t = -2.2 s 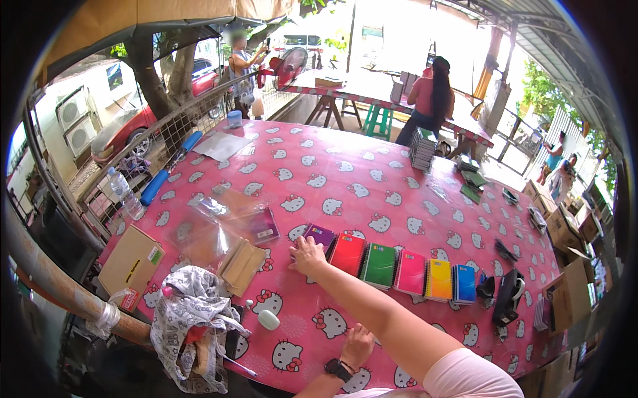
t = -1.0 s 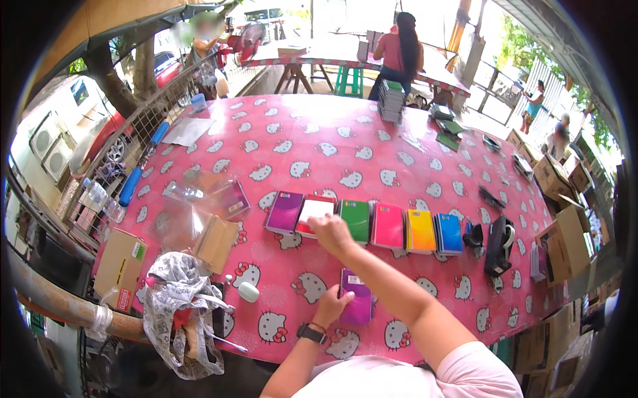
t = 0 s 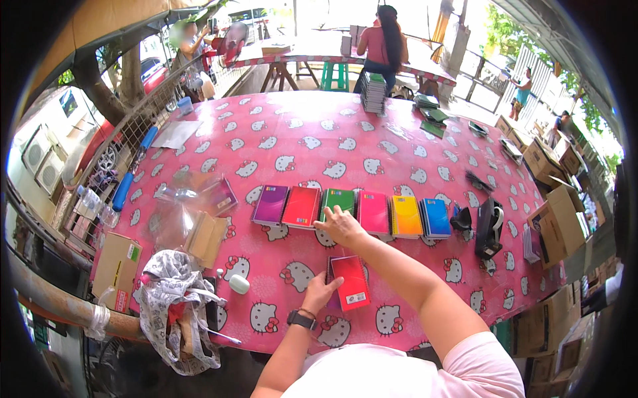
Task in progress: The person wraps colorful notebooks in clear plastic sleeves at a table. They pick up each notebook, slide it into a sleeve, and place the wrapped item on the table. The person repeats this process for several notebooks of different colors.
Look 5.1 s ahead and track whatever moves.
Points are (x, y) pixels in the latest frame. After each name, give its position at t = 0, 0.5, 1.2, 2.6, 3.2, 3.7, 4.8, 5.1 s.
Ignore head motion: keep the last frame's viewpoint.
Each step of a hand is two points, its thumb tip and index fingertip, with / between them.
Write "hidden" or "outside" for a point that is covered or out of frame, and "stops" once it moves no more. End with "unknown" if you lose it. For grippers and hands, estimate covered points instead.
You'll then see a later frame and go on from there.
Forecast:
green spiral notebook: (338, 205) (351, 242) (350, 283) hidden hidden hidden hidden hidden
pink spiral notebook: (374, 212) (374, 212) (375, 209) (351, 285) (359, 272) (361, 270) hidden hidden
yellow spiral notebook: (406, 216) (406, 216) (406, 216) (405, 217) (341, 284) (345, 288) (342, 269) hidden
blue spiral notebook: (436, 217) (436, 217) (436, 217) (436, 217) (436, 217) (433, 214) (358, 294) (360, 289)
left hand: (339, 278)/(333, 275) (327, 270)/(330, 275) (340, 277)/(335, 271) (342, 276)/(335, 273) (338, 280)/(336, 273) (340, 281)/(337, 273) (352, 287)/(339, 266) (358, 304)/(345, 267)
right hand: (329, 229)/(319, 222) (372, 247)/(381, 243) (363, 223)/(359, 215) (403, 231)/(399, 221) (388, 256)/(394, 253) (423, 234)/(436, 221) (361, 285)/(374, 263) (362, 302)/(367, 264)

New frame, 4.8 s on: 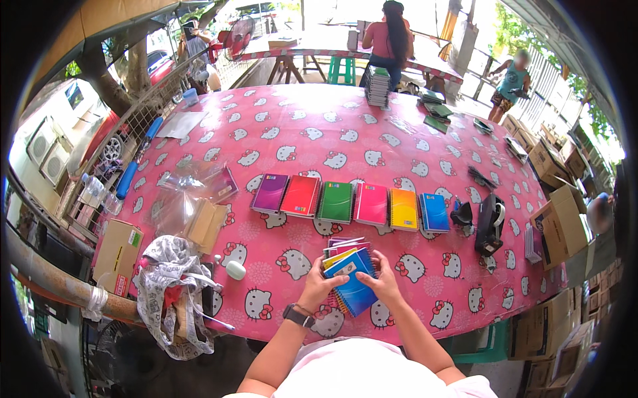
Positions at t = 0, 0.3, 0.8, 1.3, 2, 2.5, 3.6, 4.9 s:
blue spiral notebook: (352, 284) (353, 278) (354, 282) (351, 278) (331, 260) (324, 255) (356, 271) (363, 275)
clear plastic sleeve: hidden hidden hidden hidden (366, 274) (365, 272) (397, 267) (363, 268)
left hand: (346, 276)/(334, 256) (351, 294)/(339, 256) (350, 298)/(339, 264) (349, 296)/(336, 260) (328, 262)/(322, 250) (319, 250)/(317, 247) (346, 270)/(332, 250) (362, 278)/(337, 257)
right hand: (356, 275)/(369, 253) (356, 292)/(362, 253) (353, 299)/(360, 261) (348, 297)/(359, 260) (362, 302)/(369, 271) (352, 311)/(349, 282) (398, 287)/(404, 275) (367, 280)/(377, 267)

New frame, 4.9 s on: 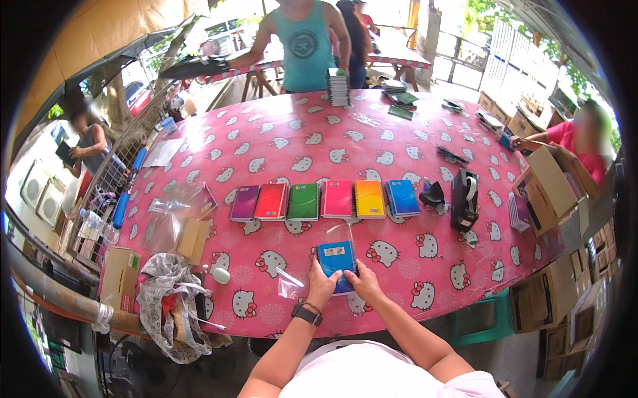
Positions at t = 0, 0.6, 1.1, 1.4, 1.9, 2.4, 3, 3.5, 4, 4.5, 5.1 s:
clear plastic sleeve: (339, 261) (340, 276) (331, 272) (334, 268) (331, 271) (337, 264) (341, 267) stops
left hand: (339, 271)/(314, 253) (336, 267)/(320, 253) (327, 265)/(313, 251) (332, 269)/(315, 255) (295, 275)/(276, 257) (337, 287)/(339, 274) (325, 275)/(324, 253) (336, 279)/(336, 252) (336, 283)/(336, 254) (334, 284)/(334, 255) (338, 281)/(338, 250)
right hand: (343, 272)/(353, 259) (357, 316)/(355, 310) (337, 277)/(350, 263) (337, 276)/(353, 251) (336, 277)/(340, 253) (329, 258)/(338, 264) (346, 287)/(338, 267) (330, 293)/(336, 244) (374, 277)/(378, 250) (470, 216)/(480, 212) (336, 252)/(347, 243)

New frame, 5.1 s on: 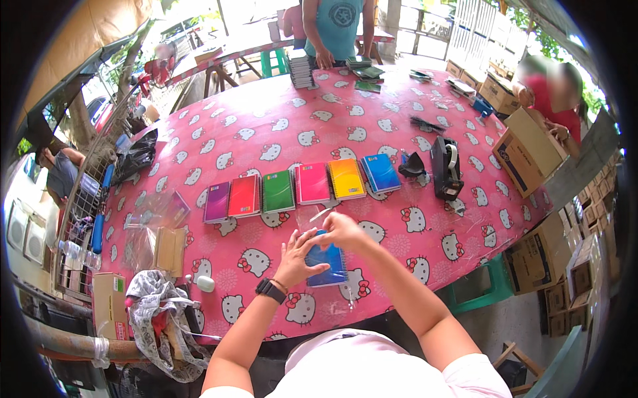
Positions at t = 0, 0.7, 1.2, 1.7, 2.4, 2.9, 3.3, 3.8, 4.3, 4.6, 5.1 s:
blue spiral notebook: (324, 259) (328, 261) (341, 264) (332, 266) (335, 266) (332, 269) (333, 270) (338, 268) stops
clear plastic sleeve: (326, 259) (329, 259) (340, 261) stops
left hand: (326, 269)/(320, 237) (315, 284)/(304, 251) (336, 289)/(319, 245) (318, 300)/(313, 267) (308, 300)/(323, 272) (316, 301)/(337, 274) (314, 303)/(336, 274) (315, 305)/(339, 275) (327, 286)/(331, 262) (342, 287)/(336, 257) (335, 276)/(337, 264)
right hand: (319, 240)/(329, 229) (350, 282)/(350, 246) (342, 285)/(355, 243) (365, 291)/(348, 274) (362, 295)/(333, 283) (447, 188)/(446, 181) (454, 180)/(454, 184) (357, 231)/(361, 237) (350, 285)/(353, 272) (349, 249)/(347, 244) (339, 285)/(342, 266)

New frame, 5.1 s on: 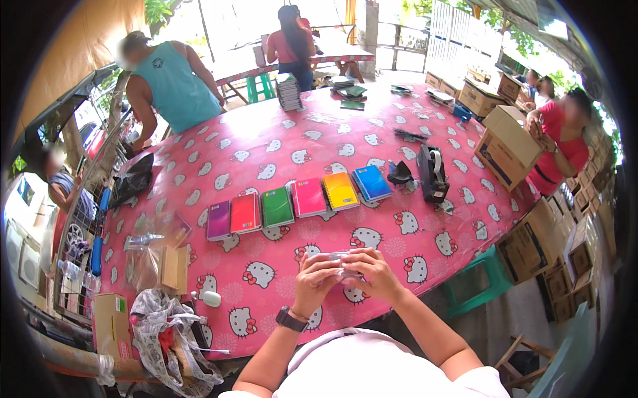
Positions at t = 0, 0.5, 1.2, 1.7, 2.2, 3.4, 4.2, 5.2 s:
blue spiral notebook: (339, 267) (335, 272) (334, 275) (337, 276) (339, 272) (368, 256) stops
clear plastic sleeve: (339, 265) (335, 271) (334, 275) (337, 276) (339, 272) (368, 251) (368, 251) (370, 257)
left hand: (339, 278)/(340, 266) (325, 264)/(306, 241) (351, 301)/(338, 270) (352, 302)/(339, 269) (351, 304)/(343, 266) (360, 255)/(341, 213) (359, 274)/(359, 266) (370, 242)/(376, 239)
right hand: (343, 285)/(344, 267) (332, 262)/(337, 256) (439, 183)/(444, 184) (418, 206)/(419, 209) (333, 267)/(339, 247) (381, 235)/(376, 225) (395, 273)/(389, 257) (399, 286)/(383, 272)

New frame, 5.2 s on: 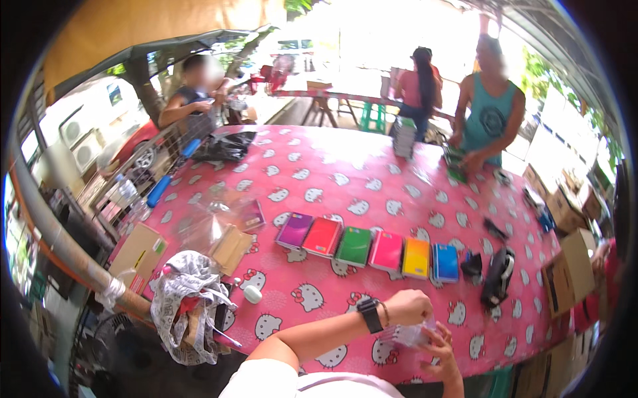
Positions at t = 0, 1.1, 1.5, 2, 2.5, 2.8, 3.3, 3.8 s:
left hand: (419, 319)/(424, 318) (384, 335)/(380, 306) (389, 351)/(410, 323) (371, 338)/(392, 328) (370, 347)/(405, 340) (374, 349)/(409, 341) (377, 354)/(409, 344) (370, 357)/(399, 339)
right hand: (420, 366)/(415, 349) (418, 360)/(413, 344) (417, 370)/(412, 347) (409, 373)/(404, 346) (408, 368)/(407, 339) (503, 285)/(505, 288) (475, 306)/(474, 308) (401, 329)/(411, 330)

